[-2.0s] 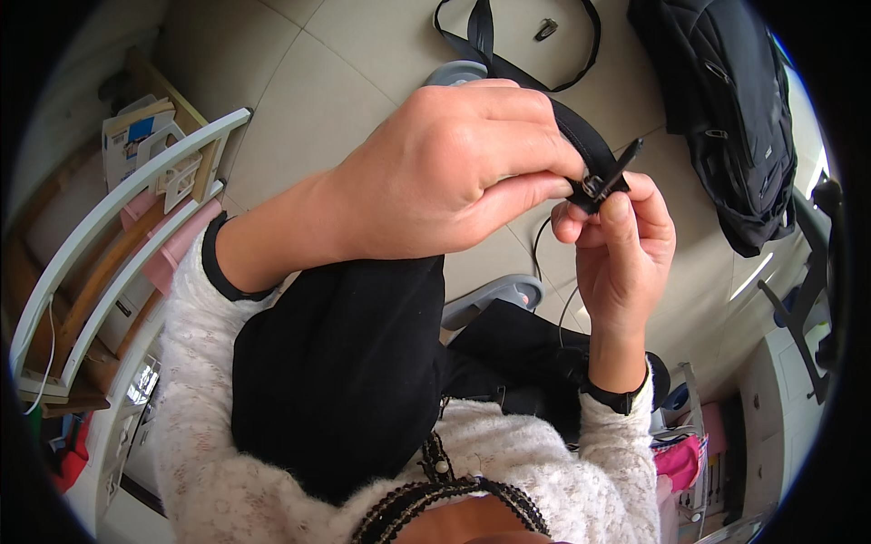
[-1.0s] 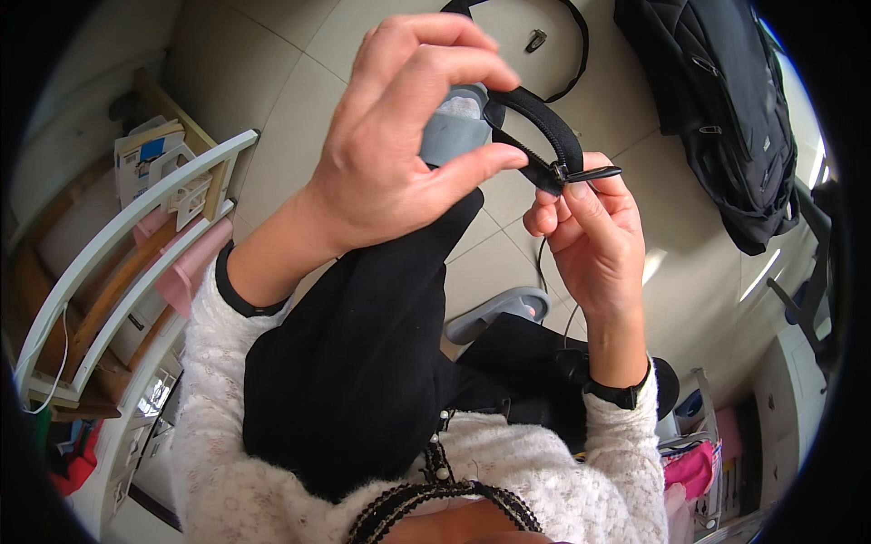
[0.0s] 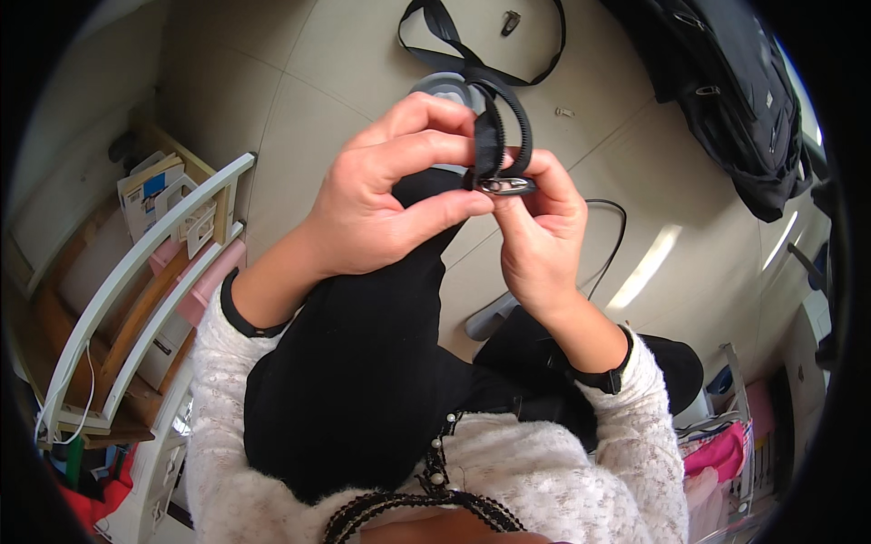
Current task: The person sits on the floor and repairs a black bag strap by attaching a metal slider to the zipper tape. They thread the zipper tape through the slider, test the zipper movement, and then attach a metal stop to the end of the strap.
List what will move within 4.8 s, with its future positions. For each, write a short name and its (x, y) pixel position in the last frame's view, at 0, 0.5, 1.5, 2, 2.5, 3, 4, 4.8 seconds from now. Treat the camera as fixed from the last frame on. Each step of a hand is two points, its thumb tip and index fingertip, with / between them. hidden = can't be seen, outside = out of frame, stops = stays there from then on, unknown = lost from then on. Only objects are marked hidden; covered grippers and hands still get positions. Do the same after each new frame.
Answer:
long black zipper tape: (501, 109) (434, 72) (445, 80) (441, 69) (446, 32) (462, 36) (442, 26) (456, 23)
zipper slider with black pull tab: (501, 185) (420, 113) (428, 127) (431, 136) (449, 124) (464, 133) (450, 70) (506, 76)
small silver metal slider: (563, 112) (566, 114) (558, 134) (599, 133) (574, 130) (568, 127) (563, 96) hidden
left hand: (468, 198)/(488, 160) (392, 92)/(419, 79) (394, 109)/(424, 92) (399, 123)/(426, 102) (418, 135)/(431, 102) (429, 142)/(447, 105) (417, 66)/(442, 49) (457, 69)/(472, 65)
right hand: (489, 179)/(489, 160) (571, 121)/(578, 109) (550, 138)/(572, 139) (588, 155)/(599, 153) (566, 158)/(581, 108) (555, 161)/(564, 66) (567, 103)/(567, 95) (506, 97)/(517, 76)

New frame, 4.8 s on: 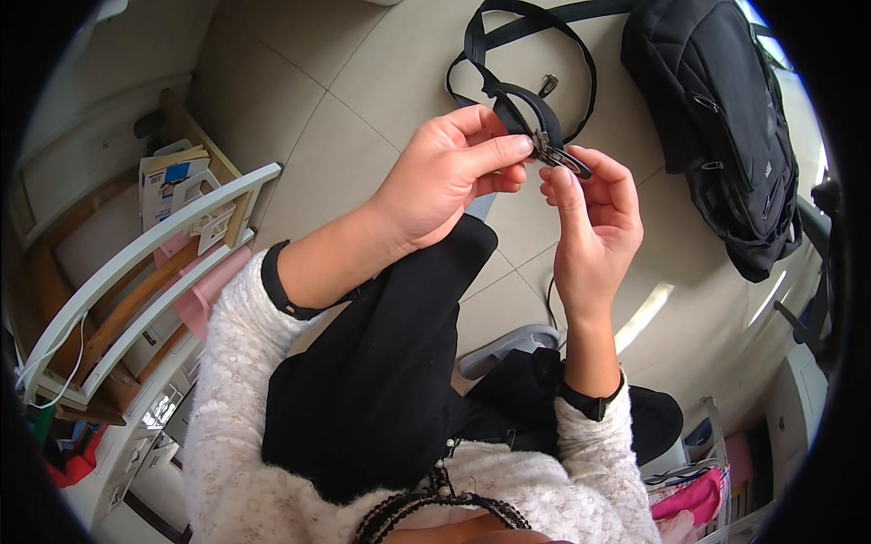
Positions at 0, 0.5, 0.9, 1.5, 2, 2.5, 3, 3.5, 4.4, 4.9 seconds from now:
long black zipper tape: (524, 101) (530, 109) (528, 112) (527, 116) (489, 53) (506, 119) (508, 117) (500, 120) (496, 113) (493, 122)
zipper slider with black pull tab: (555, 154) (565, 132) (571, 140) (581, 140) (565, 170) (556, 177) (554, 199) (554, 201) (560, 216) (550, 213)
left hand: (519, 142)/(530, 140) (549, 159)/(560, 162) (547, 162)/(562, 164) (569, 181)/(579, 180) (561, 199)/(561, 155) (542, 170)/(549, 202) (561, 214)/(570, 199) (547, 218)/(564, 193) (540, 225)/(561, 204) (538, 225)/(550, 207)
right hand: (552, 171)/(563, 154) (582, 183)/(597, 135) (565, 178)/(580, 166) (592, 170)/(595, 158) (584, 183)/(587, 167) (594, 176)/(582, 174) (585, 210)/(589, 206) (575, 214)/(575, 216) (565, 225)/(572, 227) (562, 225)/(571, 220)

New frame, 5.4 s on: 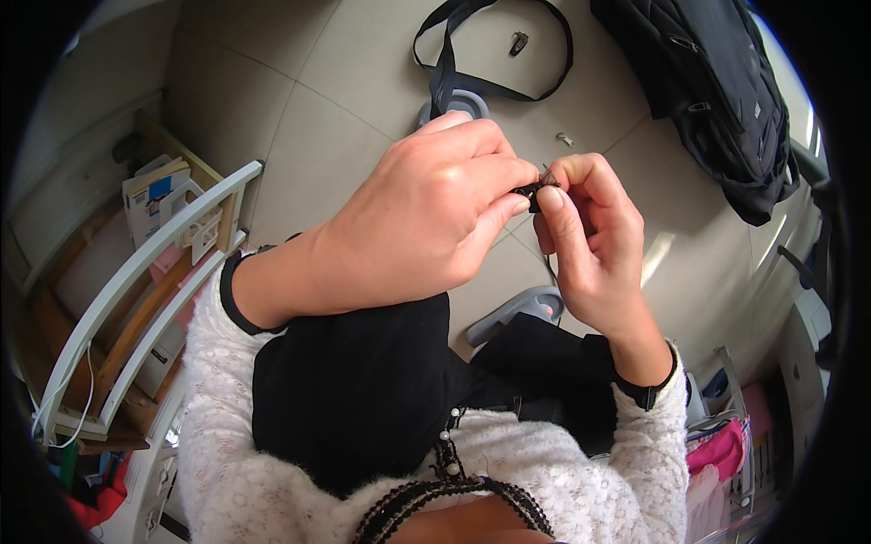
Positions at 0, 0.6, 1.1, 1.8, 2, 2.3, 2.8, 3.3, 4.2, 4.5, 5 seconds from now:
long black zipper tape: (441, 84) (459, 105) (450, 98) (457, 102) (459, 101) (453, 100) (455, 101) (453, 97) (566, 197) (566, 201) (575, 177)
zipper slider with black pull tab: (527, 192) (512, 201) (526, 199) (518, 218) (515, 209) (513, 206) (518, 210) (517, 193) (517, 204) (517, 204) (526, 178)
left hand: (509, 202)/(521, 186) (510, 215)/(518, 191) (517, 212)/(525, 193) (498, 238)/(505, 221) (511, 239)/(510, 219) (508, 236)/(506, 218) (516, 240)/(518, 236) (525, 226)/(519, 213) (530, 228)/(521, 216) (532, 225)/(524, 213) (539, 200)/(530, 191)
right hand: (540, 190)/(548, 196) (557, 197)/(550, 188) (549, 209)/(561, 202) (541, 219)/(539, 224) (547, 212)/(542, 216) (536, 222)/(545, 225) (552, 217)/(544, 222) (547, 208)/(549, 211) (634, 174)/(604, 181) (602, 188)/(599, 188) (647, 164)/(643, 159)

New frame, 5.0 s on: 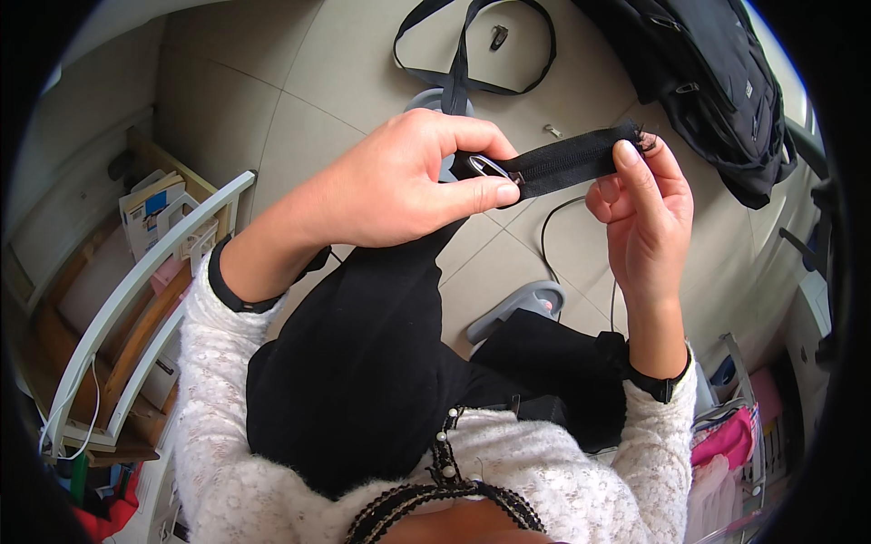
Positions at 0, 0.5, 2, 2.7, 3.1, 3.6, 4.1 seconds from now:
long black zipper tape: (551, 166) (556, 147) (561, 119) (571, 113) (545, 98) (581, 102) (710, 142)
zipper slider with black pull tab: (499, 171) (497, 148) (523, 117) (508, 117) (484, 99) (490, 86) (578, 70)
left hand: (513, 193)/(506, 184) (501, 175)/(497, 157) (514, 136)/(507, 111) (507, 125)/(488, 139) (485, 106)/(464, 124) (487, 97)/(473, 110) (570, 83)/(548, 77)
right hand: (628, 147)/(624, 142) (667, 134)/(662, 129) (590, 110)/(552, 95) (548, 111)/(529, 100) (597, 96)/(579, 90) (684, 132)/(669, 113) (828, 316)/(835, 274)

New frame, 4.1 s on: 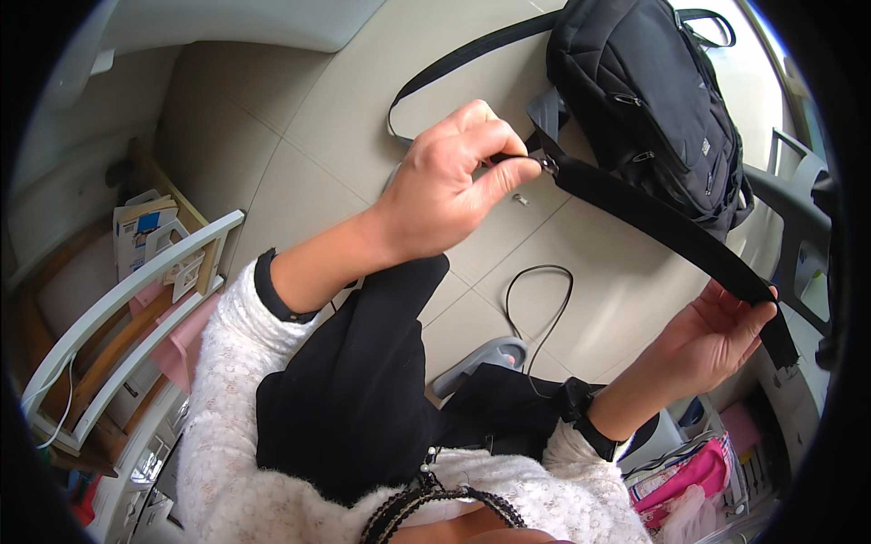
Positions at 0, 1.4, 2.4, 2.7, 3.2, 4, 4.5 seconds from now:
long black zipper tape: (640, 211) (542, 253) (566, 236) (560, 226) (523, 215) (459, 222) (535, 167)
zipper slider with black pull tab: (539, 162) (576, 221) (694, 203) (770, 237) (796, 248) (808, 167) (582, 148)
left hand: (531, 172)/(515, 167) (565, 231)/(568, 233) (476, 262)/(476, 257) (409, 240)/(401, 230) (325, 228)/(325, 221) (213, 309)/(214, 297) (474, 177)/(481, 111)
right hand: (768, 330)/(771, 294) (608, 219)/(583, 199) (705, 219)/(690, 194) (770, 255)/(767, 227) (793, 261)/(791, 242) (808, 174)/(803, 165) (617, 146)/(602, 134)

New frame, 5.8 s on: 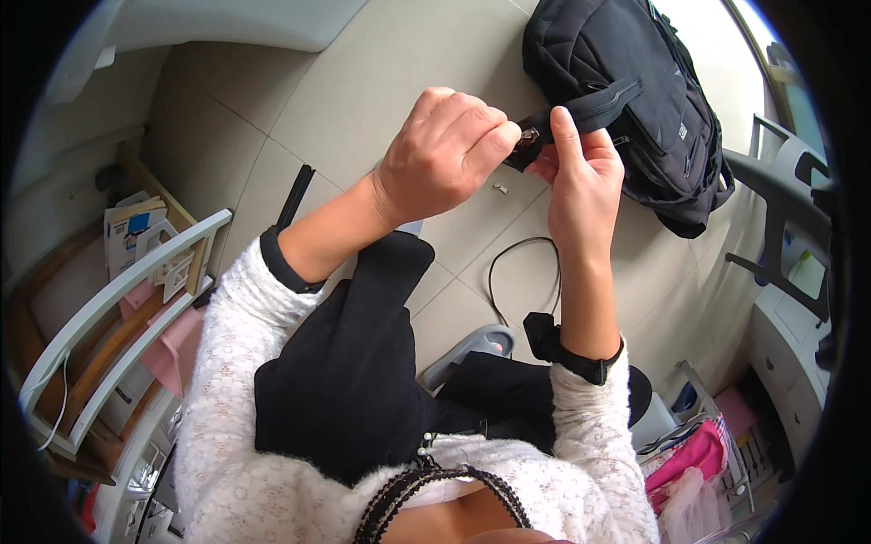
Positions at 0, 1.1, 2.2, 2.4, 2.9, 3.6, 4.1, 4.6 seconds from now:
long black zipper tape: (539, 131) (580, 134) (582, 231) (578, 231) (578, 265) (552, 231) (617, 137) (593, 140)
zipper slider with black pull tab: (525, 137) (535, 144) (546, 159) (544, 159) (543, 167) (528, 126) (463, 91) (421, 142)
left hand: (498, 147)/(511, 134) (517, 166)/(516, 145) (520, 164)/(525, 161) (519, 168)/(521, 164) (515, 183)/(511, 180) (512, 133)/(507, 144) (466, 101)/(457, 112) (422, 149)/(412, 155)
right hand: (554, 112)/(544, 127) (559, 136)/(543, 129) (522, 181)/(536, 176) (518, 184)/(535, 175) (515, 199)/(530, 197) (505, 243)/(540, 244) (802, 303)/(806, 264) (816, 207)/(812, 202)

